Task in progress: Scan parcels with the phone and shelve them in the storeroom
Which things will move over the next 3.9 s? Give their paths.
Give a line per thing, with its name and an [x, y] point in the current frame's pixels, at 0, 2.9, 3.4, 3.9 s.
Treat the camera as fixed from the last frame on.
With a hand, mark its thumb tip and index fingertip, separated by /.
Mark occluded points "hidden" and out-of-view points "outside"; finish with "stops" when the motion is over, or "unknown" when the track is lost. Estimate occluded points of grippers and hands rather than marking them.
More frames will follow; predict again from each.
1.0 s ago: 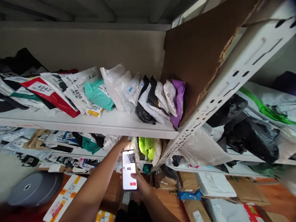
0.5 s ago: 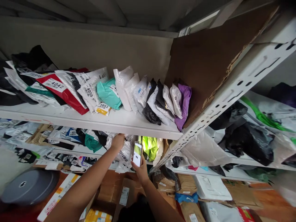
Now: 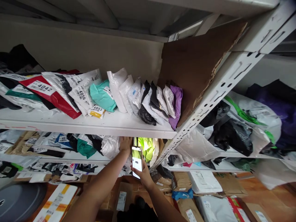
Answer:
smartphone: [137, 163] [135, 156] [137, 158] [144, 178]
right hand: [132, 167]/[135, 157] [141, 155]/[137, 148] [138, 171]/[139, 153] [152, 180]/[144, 173]

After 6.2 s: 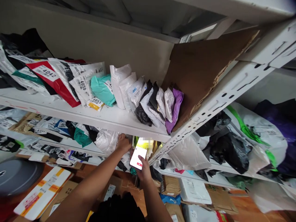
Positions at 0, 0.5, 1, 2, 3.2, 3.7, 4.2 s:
smartphone: [139, 155] [130, 156] [127, 147] [129, 147] [132, 172] [140, 170] [143, 169]
white plastic parcel: [124, 157] [125, 147] stops
right hand: [138, 155]/[138, 150] [135, 158]/[132, 153] [133, 142]/[128, 141] [134, 144]/[129, 141] [140, 177]/[133, 167] [146, 172]/[138, 167] [145, 172]/[140, 165]

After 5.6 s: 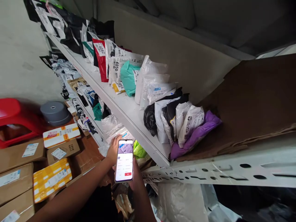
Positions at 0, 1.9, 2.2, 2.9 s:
smartphone: [124, 160] [111, 180] [117, 183] [119, 168]
right hand: [135, 156]/[124, 153] [116, 198]/[114, 165] [137, 189]/[118, 178] [118, 169]/[119, 161]

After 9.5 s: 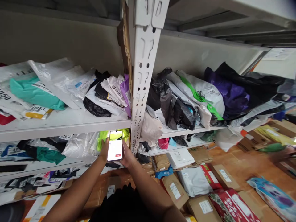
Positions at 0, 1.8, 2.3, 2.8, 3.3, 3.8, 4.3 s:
smartphone: [115, 146] [115, 150] [120, 171] [125, 172] [114, 149] [117, 143] [119, 142]
lime green plastic parcel: [105, 139] hidden hidden [114, 142] [105, 140] stops
right hand: [121, 139]/[113, 142] [117, 163]/[116, 142] [127, 175]/[120, 162] [129, 173]/[126, 162] [118, 145]/[116, 144] [123, 136]/[118, 135] [125, 134]/[116, 135]

